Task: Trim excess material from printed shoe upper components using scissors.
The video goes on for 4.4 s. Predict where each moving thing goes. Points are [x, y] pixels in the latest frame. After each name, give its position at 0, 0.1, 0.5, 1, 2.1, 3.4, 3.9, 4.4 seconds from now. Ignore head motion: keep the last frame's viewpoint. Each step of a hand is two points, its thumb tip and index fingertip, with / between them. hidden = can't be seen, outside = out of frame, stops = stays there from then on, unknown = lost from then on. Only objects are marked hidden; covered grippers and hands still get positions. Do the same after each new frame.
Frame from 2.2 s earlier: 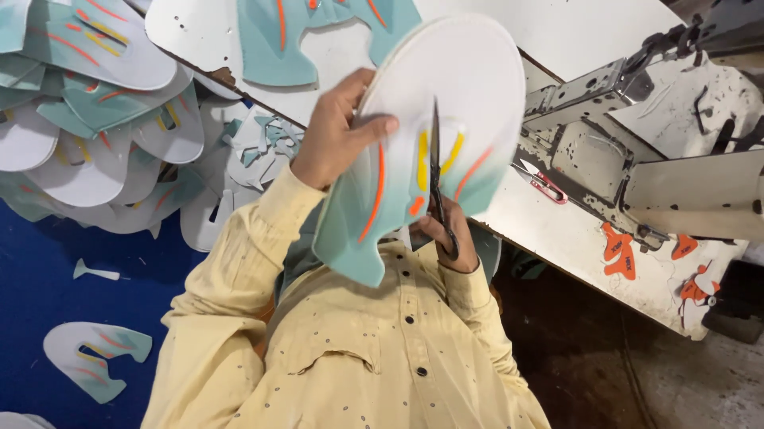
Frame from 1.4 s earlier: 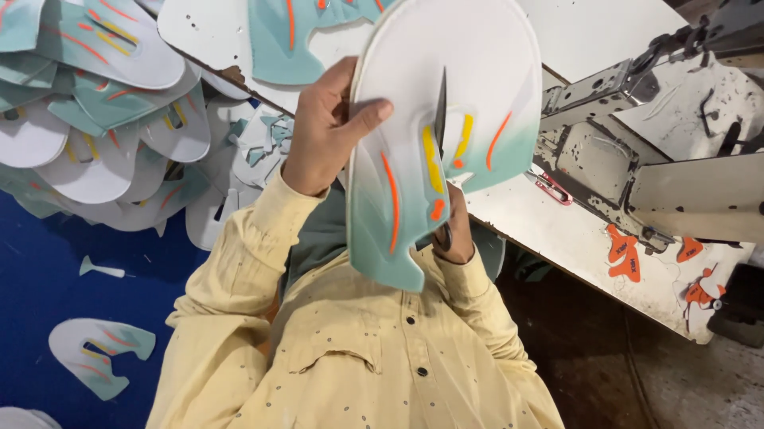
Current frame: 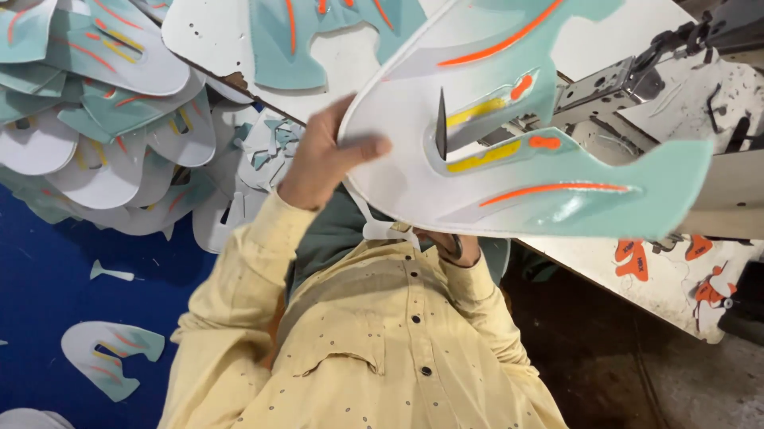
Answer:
black metal scissors: [442, 137] [436, 142] [450, 125] [443, 134] [443, 158] [427, 177] [413, 164] [423, 165]
white and teal printed shoe upper: [489, 133] [476, 136] [470, 103] [453, 114] [460, 156] [424, 181] outside outside
white and teal printed shoe upper: [325, 21] [325, 21] [325, 21] [325, 21] [325, 21] [325, 21] [325, 21] outside
left hand: [390, 144]/[386, 98] [394, 136]/[392, 97] [408, 162]/[405, 132] [405, 142]/[405, 122] [407, 157]/[411, 145] [378, 160]/[380, 132] [178, 49]/[122, 26] [304, 30]/outside
right hand: [444, 220]/[438, 208] [444, 222]/[438, 211] [449, 228]/[444, 218] [450, 234]/[445, 226] [449, 233]/[446, 228] [426, 212]/[425, 211] [400, 201]/[403, 211] [407, 199]/[407, 212]

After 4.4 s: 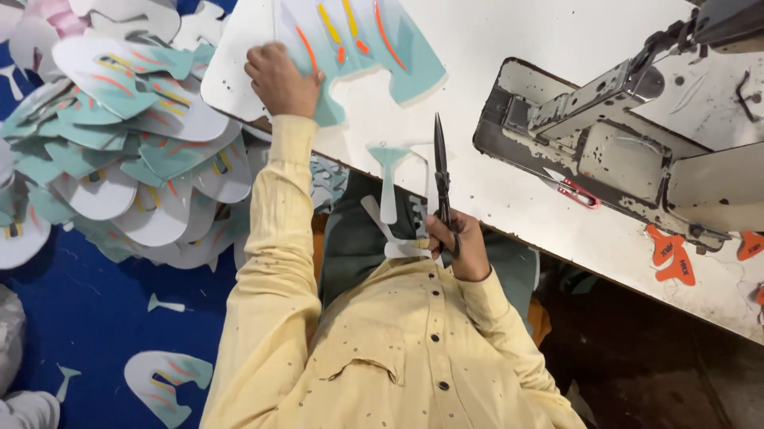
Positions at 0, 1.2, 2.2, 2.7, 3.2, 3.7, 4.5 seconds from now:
black metal scissors: [443, 185] [459, 175] [456, 199] [452, 205] [446, 206] [443, 203] [446, 191]
white and teal printed shoe upper: [350, 42] [422, 118] [435, 132] [446, 144] [438, 158] [429, 158] [439, 179]
left hand: [322, 72]/[276, 45] [384, 171]/[382, 149] [385, 159]/[382, 145] [392, 159]/[389, 145] [393, 173]/[394, 157] [393, 157]/[394, 134] [410, 166]/[407, 130]
right hand: [429, 219]/[431, 231] [434, 248]/[433, 228] [444, 232]/[443, 232] [443, 243]/[444, 247] [438, 243]/[441, 249] [433, 235]/[437, 247] [432, 237]/[428, 227]

